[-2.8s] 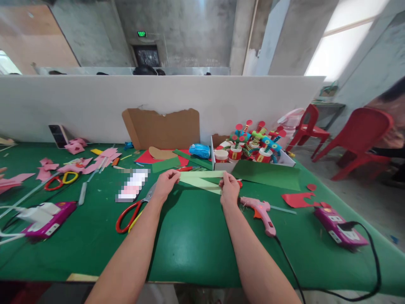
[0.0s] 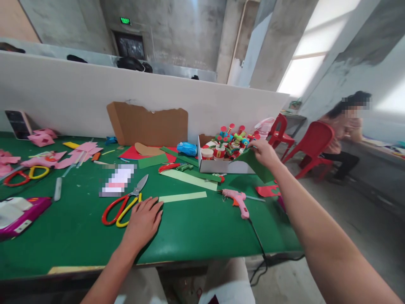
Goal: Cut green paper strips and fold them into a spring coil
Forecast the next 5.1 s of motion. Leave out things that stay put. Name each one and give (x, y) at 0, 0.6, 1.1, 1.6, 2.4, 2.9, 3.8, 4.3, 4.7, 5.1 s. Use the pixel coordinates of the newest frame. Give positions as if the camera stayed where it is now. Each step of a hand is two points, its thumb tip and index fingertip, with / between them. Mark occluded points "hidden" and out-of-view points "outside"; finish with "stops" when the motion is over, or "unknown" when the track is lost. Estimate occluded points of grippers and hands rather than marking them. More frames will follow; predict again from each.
dark green paper strip: (207, 177) (207, 177) (201, 178) (184, 199) (180, 198) (183, 229) (184, 225) (186, 224) stops
large dark green paper sheet: (258, 165) (241, 169) stops
left hand: (160, 210)/(164, 203) (160, 209)/(165, 203) (159, 209)/(164, 202) (157, 213)/(162, 212) (159, 207)/(161, 212) (164, 239)/(170, 237) (161, 226)/(158, 234) (161, 227)/(158, 234) stops
right hand: (253, 150)/(246, 148) (219, 171)/(218, 171) (221, 171)/(215, 171) (195, 196)/(188, 194) (213, 200)/(209, 191) (183, 237)/(180, 231) (202, 216)/(205, 221) (211, 212)/(208, 208) (165, 273)/(164, 230) (170, 270)/(170, 228)

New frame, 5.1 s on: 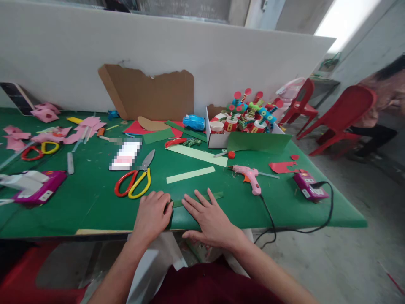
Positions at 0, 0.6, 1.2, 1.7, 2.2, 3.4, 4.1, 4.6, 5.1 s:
light green paper strip: (190, 175) (190, 175) (190, 175) (190, 175) (192, 170) (204, 163) (196, 164) (196, 167) (195, 169)
dark green paper strip: (197, 199) (196, 200) (193, 200) (197, 200) (196, 196) (211, 169) (198, 161) (196, 168) hidden
left hand: (169, 201)/(168, 207) (175, 223)/(187, 203) (159, 219)/(173, 207) (167, 205)/(170, 211) (175, 176)/(179, 181) (186, 184)/(189, 188) (191, 146)/(187, 152) (190, 148)/(184, 153) (191, 146)/(187, 156)
right hand: (183, 238)/(181, 202) (187, 240)/(183, 202) (213, 222)/(208, 195) (222, 212)/(218, 195) (214, 199)/(212, 189) (196, 172)/(193, 176) (186, 156)/(184, 159) (184, 158)/(183, 164) (184, 158)/(182, 169)

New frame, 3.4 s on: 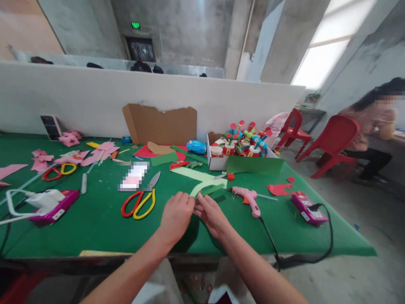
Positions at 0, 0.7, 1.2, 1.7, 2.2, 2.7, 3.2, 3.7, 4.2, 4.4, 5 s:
light green paper strip: (205, 184) (198, 186) (197, 189) (197, 191) (196, 191) (197, 193) (181, 168) (196, 167) (218, 192) (209, 201) (207, 202)
dark green paper strip: (211, 190) (199, 179) (197, 185) hidden hidden hidden hidden hidden hidden hidden hidden
scissors with red and yellow handles: (144, 193) (144, 193) (144, 193) (144, 193) (144, 193) (144, 193) (144, 193) (144, 193) (148, 192) (145, 198) (156, 205)
left hand: (188, 204)/(191, 208) (193, 169)/(190, 174) (193, 171)/(187, 175) (193, 169)/(189, 177) (193, 169)/(190, 176) (193, 168)/(191, 175) (167, 156)/(166, 162) (179, 166)/(175, 169) (166, 185)/(163, 189) (142, 202)/(142, 198) (159, 210)/(164, 204)
right hand: (197, 193)/(195, 196) (188, 178)/(187, 181) (187, 180)/(185, 185) (187, 179)/(184, 190) (189, 175)/(186, 183) (188, 176)/(185, 184) (192, 176)/(194, 183) (214, 163)/(214, 166) (205, 166)/(206, 170) (191, 176)/(195, 181) (190, 178)/(192, 182)

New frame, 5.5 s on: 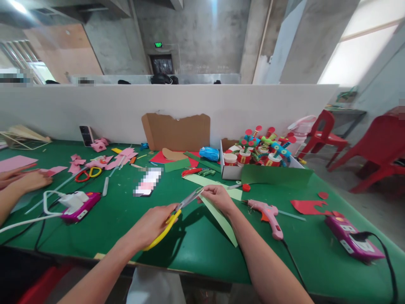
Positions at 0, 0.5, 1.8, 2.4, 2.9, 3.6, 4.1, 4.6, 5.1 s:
light green paper strip: (219, 217) (219, 217) (211, 206) (204, 193) (209, 227) (205, 235) stops
scissors with red and yellow handles: (174, 213) (175, 212) (159, 205) (155, 207) stops
left hand: (178, 217)/(181, 215) (179, 217)/(183, 215) (171, 202)/(174, 198) (197, 216)/(201, 210) (197, 224)/(198, 228) (200, 235)/(200, 238) (194, 234)/(193, 240) (195, 232)/(192, 238) (194, 232)/(190, 237)
right hand: (199, 191)/(199, 195) (199, 191)/(198, 196) (217, 179)/(215, 183) (217, 183)/(219, 178) (222, 218)/(226, 215) (216, 230)/(213, 232) (210, 241)/(207, 240) (212, 234)/(214, 239) (214, 233)/(216, 237)

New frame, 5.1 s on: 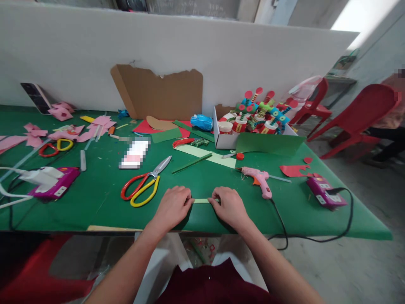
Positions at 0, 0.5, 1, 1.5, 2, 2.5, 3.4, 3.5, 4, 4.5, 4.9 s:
left hand: (191, 199)/(188, 203) (192, 197)/(188, 201) (192, 198)/(189, 200) (191, 194)/(188, 197) (194, 214)/(202, 203) (195, 213)/(202, 205) (192, 216)/(199, 203) (189, 216)/(198, 204) (189, 217)/(199, 202) (180, 219)/(192, 204) (157, 221)/(169, 203)
right hand: (210, 198)/(213, 201) (211, 198)/(213, 201) (208, 198)/(201, 190) (201, 218)/(195, 203) (201, 219)/(196, 204) (207, 220)/(200, 203) (213, 218)/(203, 202) stops

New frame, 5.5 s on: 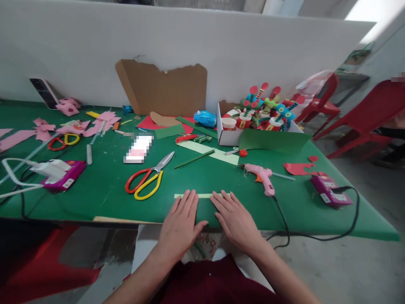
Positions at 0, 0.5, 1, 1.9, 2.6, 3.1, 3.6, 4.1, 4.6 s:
light green paper strip: (203, 196) (206, 195) (207, 196) (215, 174) stops
dark green paper strip: (195, 159) (195, 159) (195, 159) (195, 159) (202, 152) (200, 132) (212, 138) (211, 133) (221, 125)
left hand: (205, 218)/(199, 195) (185, 215)/(183, 195) (182, 215)/(183, 197) (193, 198)/(188, 183) (198, 156)/(194, 156) (195, 140)/(197, 142) (210, 152)/(205, 155) (204, 150)/(201, 155) (147, 182)/(154, 168)
right hand: (217, 212)/(208, 197) (239, 210)/(233, 191) (181, 228)/(184, 198) (224, 183)/(225, 165) (220, 137)/(211, 144) (211, 138)/(206, 142) (210, 139)/(208, 143) (207, 144)/(209, 147) (208, 141)/(213, 142)

